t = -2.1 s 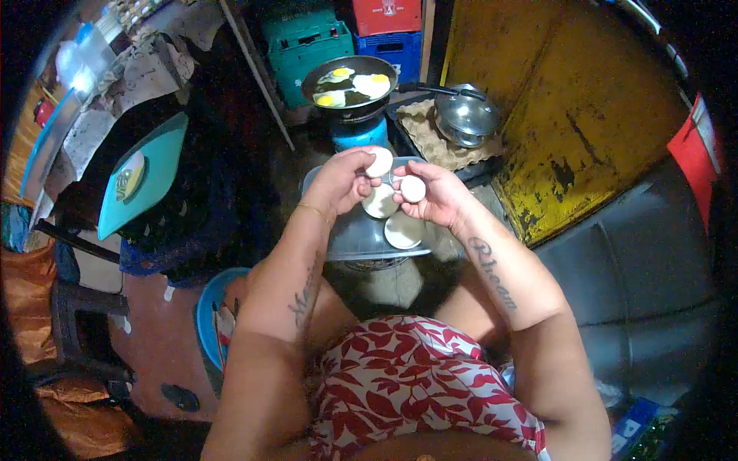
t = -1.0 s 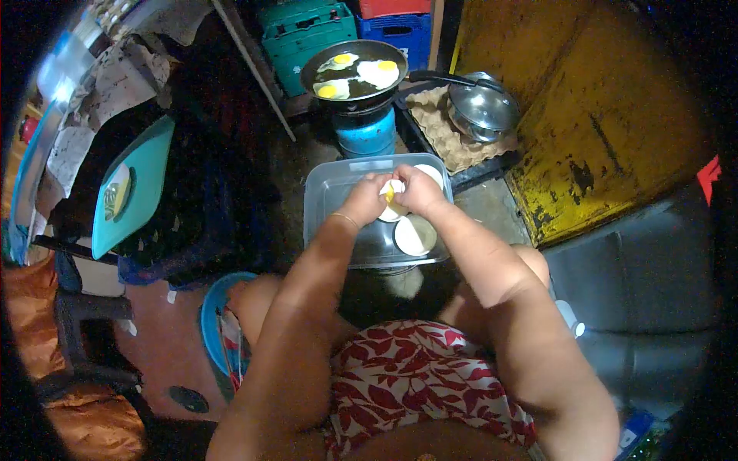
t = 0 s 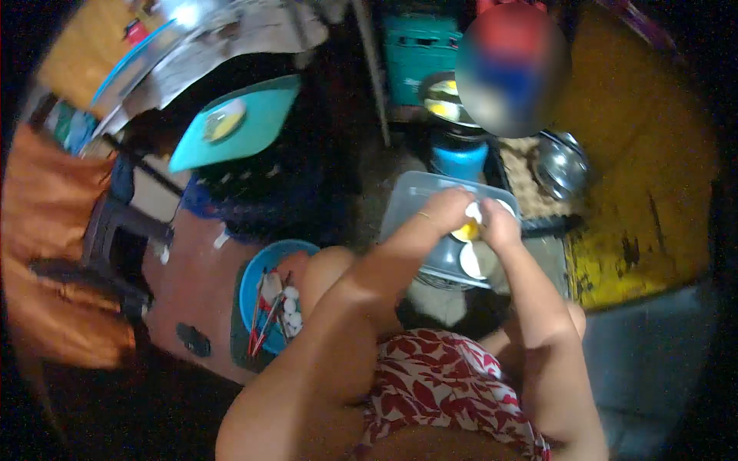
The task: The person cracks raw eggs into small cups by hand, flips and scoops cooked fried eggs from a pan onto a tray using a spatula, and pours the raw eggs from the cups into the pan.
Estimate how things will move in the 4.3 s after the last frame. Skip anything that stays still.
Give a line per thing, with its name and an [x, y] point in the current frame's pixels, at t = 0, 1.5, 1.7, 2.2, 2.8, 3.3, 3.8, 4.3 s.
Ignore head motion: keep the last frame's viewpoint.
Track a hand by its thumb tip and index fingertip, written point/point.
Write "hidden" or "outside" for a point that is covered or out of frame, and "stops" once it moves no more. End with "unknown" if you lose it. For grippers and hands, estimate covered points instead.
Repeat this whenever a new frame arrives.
white egg: [474, 212] [631, 323] [630, 422] hidden hidden hidden hidden hidden
white egg: hidden [613, 355] [611, 393] [598, 454] [530, 238] hidden hidden hidden
white egg: hidden hidden hidden [315, 191] [526, 220] [506, 195] [507, 205] [507, 208]
left hand: [467, 219]/[472, 202] [399, 268]/[394, 256] [389, 260]/[386, 248] [321, 196]/[332, 175] [524, 237]/[525, 198] [503, 193]/[507, 187] [499, 209]/[507, 195] [501, 213]/[504, 201]
right hand: [484, 219]/[481, 204] [625, 345]/[634, 309] [623, 436]/[638, 412] [592, 451]/[595, 449] [544, 225]/[530, 216] [515, 206]/[516, 193] [506, 215]/[509, 194] [508, 215]/[509, 200]

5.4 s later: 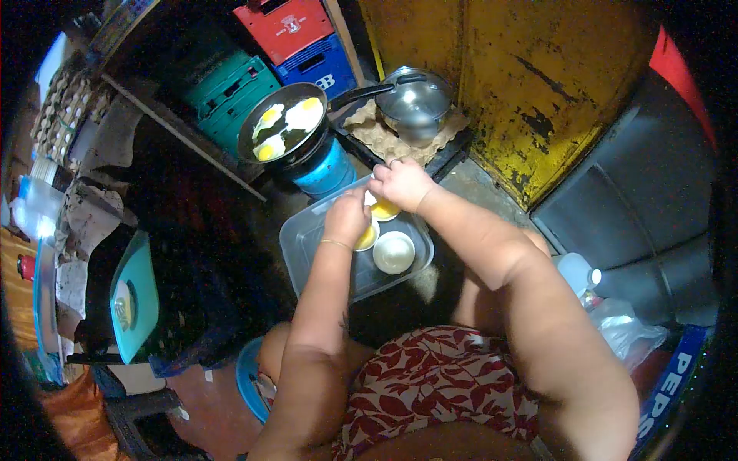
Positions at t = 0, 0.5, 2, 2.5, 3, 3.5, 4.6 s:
white egg: hidden hidden hidden hidden [393, 230] [381, 253] [400, 230]
white egg: [370, 197] [363, 195] [640, 352] hidden hidden hidden hidden
left hand: [366, 205]/[363, 189] [366, 204]/[357, 185] [352, 176]/[352, 162] [284, 225]/[279, 198] [289, 399]/[282, 395] [295, 378]/[285, 378] [267, 382]/[261, 376]
right hand: [383, 190]/[379, 184] [382, 187]/[380, 182] [641, 365]/[647, 342] [618, 268]/[619, 262] [380, 209]/[372, 209] [377, 245]/[368, 237] [403, 215]/[388, 212]

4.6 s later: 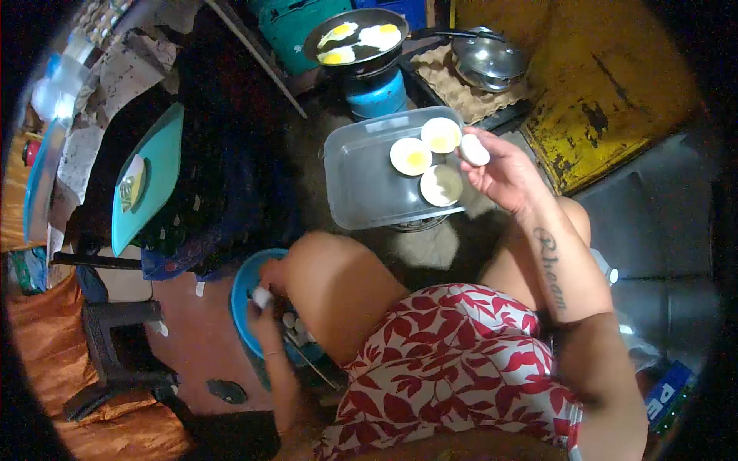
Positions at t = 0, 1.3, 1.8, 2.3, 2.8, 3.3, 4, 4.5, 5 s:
white egg: [474, 150] [460, 145] [449, 157] [438, 174] [436, 178] [435, 172] [451, 156] [658, 308] hidden
white egg: [262, 297] [422, 144] [433, 161] hidden hidden hidden [433, 157] [415, 124] [247, 180]
left hand: [269, 299]/[263, 292] [427, 132]/[429, 128] [444, 168]/[439, 152] [444, 178]/[437, 166] [434, 182]/[434, 171] [433, 179]/[433, 165] [449, 167]/[451, 142] [433, 118]/[426, 116] [268, 173]/[259, 154]
right hand: [483, 135]/[466, 131] [455, 142]/[447, 130] [445, 163]/[442, 149] [441, 180]/[441, 162] [451, 177]/[443, 168] [454, 176]/[441, 159] [453, 172]/[442, 142] [661, 320]/[661, 291] [622, 297]/[628, 290]

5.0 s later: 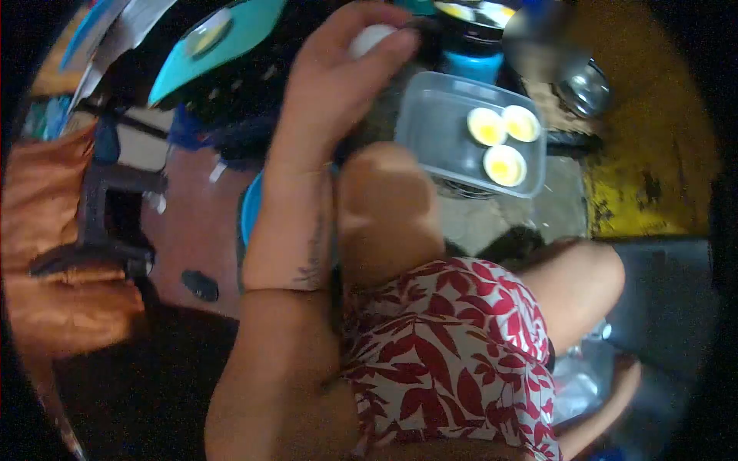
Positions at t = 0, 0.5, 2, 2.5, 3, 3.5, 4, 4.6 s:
left hand: [412, 45]/[401, 23] [322, 240]/[318, 230] [486, 35]/[476, 35] [498, 117]/[489, 108] [519, 163]/[513, 159] [532, 168]/[527, 161] [189, 13]/[174, 16] [184, 30]/[167, 33]
right hand: [613, 359]/[619, 355] [584, 142]/[586, 115] [584, 160]/[590, 145] [579, 174]/[583, 154] [571, 174]/[574, 154] [565, 173]/[568, 150] [571, 178]/[574, 154] [567, 172]/[571, 151]

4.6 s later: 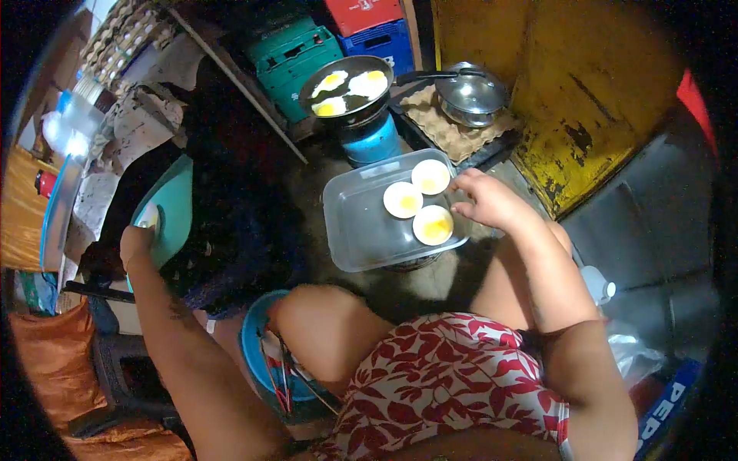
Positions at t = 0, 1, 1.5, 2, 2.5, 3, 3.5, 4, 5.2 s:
long-handled metal spatula: [270, 385] [270, 385] [270, 385] [270, 385] [270, 385] [270, 385] [272, 387] [314, 392] [332, 113]
left hand: [151, 229]/[140, 233] [401, 146]/[396, 151] [431, 159]/[424, 161] [434, 174]/[437, 175] [264, 255]/[254, 255] [291, 395]/[273, 396] [334, 393]/[311, 392] [351, 424]/[338, 423] [338, 161]/[332, 155]
right hand: [458, 208]/[454, 189] [479, 164]/[481, 157] [496, 162]/[496, 156] [480, 166]/[480, 158] [472, 170]/[471, 160] [453, 184]/[451, 172] [454, 193]/[450, 177] [463, 217]/[455, 191] [465, 230]/[455, 205]

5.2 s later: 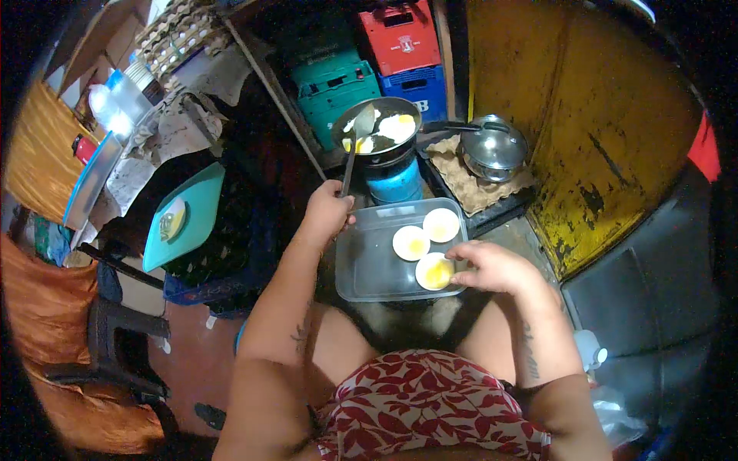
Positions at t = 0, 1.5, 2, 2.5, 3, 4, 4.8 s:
long-handled metal spatula: [352, 156] [365, 161] [362, 161] [342, 153] [349, 140] [343, 152] [337, 147]
left hand: [352, 199]/[349, 192] [339, 202]/[341, 193] [342, 201]/[340, 189] [328, 190]/[326, 183] [335, 176]/[333, 171] [326, 190]/[323, 179] [320, 185]/[312, 172]

